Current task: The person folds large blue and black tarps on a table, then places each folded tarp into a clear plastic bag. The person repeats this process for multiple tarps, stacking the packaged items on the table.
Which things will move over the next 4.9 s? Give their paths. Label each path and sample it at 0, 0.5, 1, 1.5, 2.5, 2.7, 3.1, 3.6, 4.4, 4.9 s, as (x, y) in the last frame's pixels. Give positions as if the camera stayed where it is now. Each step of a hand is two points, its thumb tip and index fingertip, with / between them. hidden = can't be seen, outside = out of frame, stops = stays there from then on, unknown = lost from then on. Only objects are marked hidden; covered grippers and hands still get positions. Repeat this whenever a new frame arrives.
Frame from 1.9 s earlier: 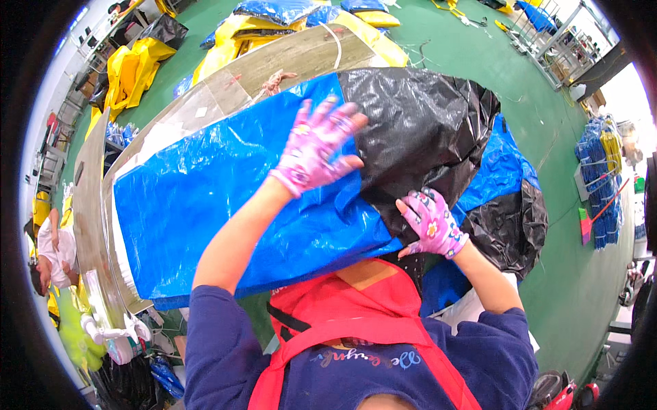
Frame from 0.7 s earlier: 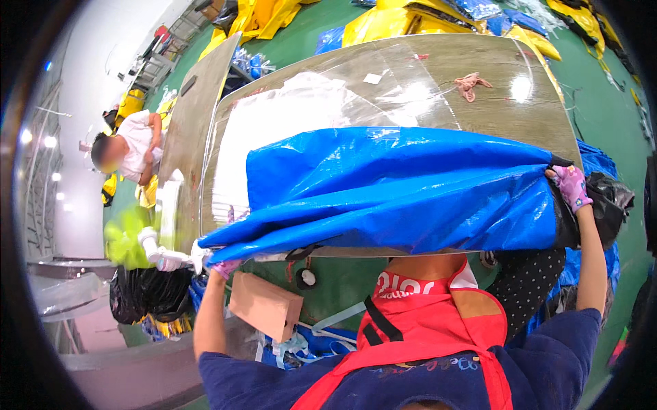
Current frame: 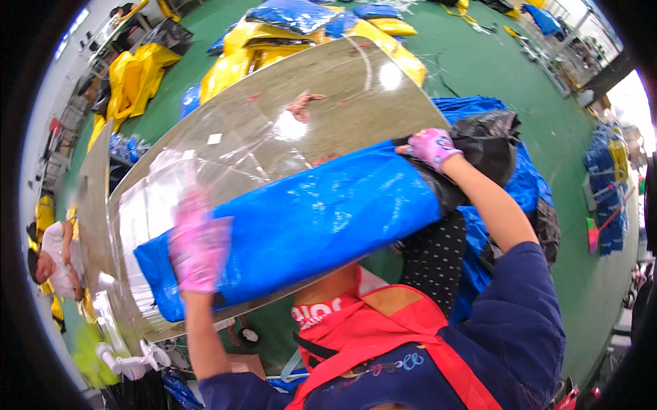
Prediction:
blue and black tarp: (334, 215) (348, 200) (344, 208) (334, 210) (259, 251) (259, 252) (252, 255) (250, 265) (320, 207) (331, 219)
left hand: (231, 224)/(211, 195) (384, 201)/(362, 166) (420, 189)/(410, 153) (410, 191)/(404, 166) (261, 247)/(247, 218) (266, 244)/(251, 214) (153, 275)/(133, 282) (127, 293)/(139, 282) (364, 150)/(357, 147) (353, 175)/(355, 148)
right hand: (398, 152)/(419, 151) (422, 144)/(437, 140) (465, 154)/(461, 147) (416, 173)/(425, 152) (315, 271)/(306, 224) (319, 230)/(314, 189) (266, 251)/(262, 215) (252, 252)/(240, 237) (323, 322)/(313, 306) (365, 261)/(361, 222)

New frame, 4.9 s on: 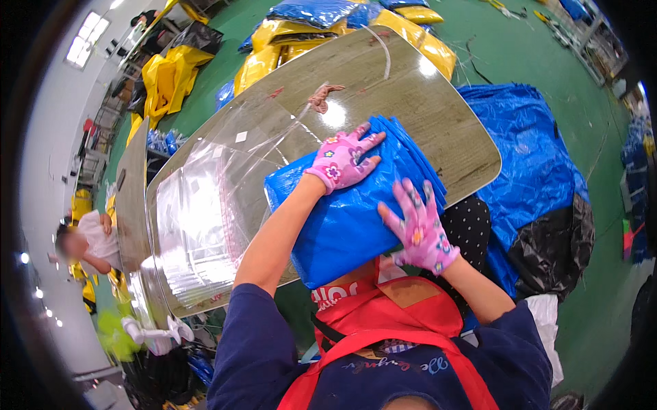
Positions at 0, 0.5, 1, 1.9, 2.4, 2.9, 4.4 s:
blue and black tarp: (354, 203) (421, 156) (422, 196) (426, 245) (349, 273) (337, 281) (347, 277)
clear plastic bag: (262, 162) (262, 162) (276, 156) (293, 179) (283, 174) (285, 181) (335, 190)
left hand: (378, 161)/(381, 135) (384, 213)/(354, 182) (324, 108)/(320, 104) (330, 210)/(332, 189) (307, 216)/(312, 194) (303, 247)/(296, 215) (315, 295)/(304, 273)
right hand: (384, 246)/(382, 208) (454, 201)/(460, 190) (460, 241)/(464, 220) (477, 280)/(470, 250) (396, 308)/(393, 284) (357, 178)/(357, 179) (388, 289)/(389, 273)

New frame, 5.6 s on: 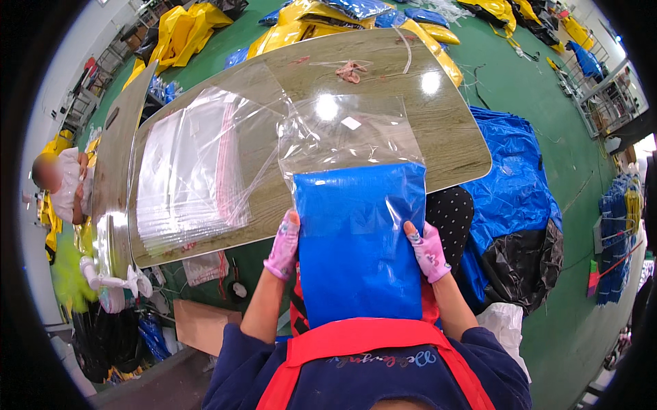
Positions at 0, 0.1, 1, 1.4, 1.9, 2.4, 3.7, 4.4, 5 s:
blue and black tarp: (359, 244) (357, 244) (332, 257) (339, 254) (341, 253) (344, 245) (428, 91) (480, 160) (486, 295)
clear plastic bag: (352, 164) (349, 169) (335, 201) (337, 213) (343, 231) (341, 229) (423, 78) (468, 177) (490, 282)
left hand: (298, 211)/(311, 218) (310, 209)/(317, 216) (283, 229)/(293, 224) (294, 243)/(297, 233) (297, 264)/(295, 242) (305, 287)/(296, 259) (413, 193)/(408, 179) (436, 158)/(438, 120) (70, 232)/(109, 174)
right hand: (405, 225)/(399, 221) (402, 226)/(396, 220) (373, 279)/(371, 266) (379, 271)/(373, 262) (387, 269)/(385, 278) (384, 292)/(381, 266) (508, 171)/(526, 167) (545, 166)/(533, 145) (631, 237)/(643, 215)

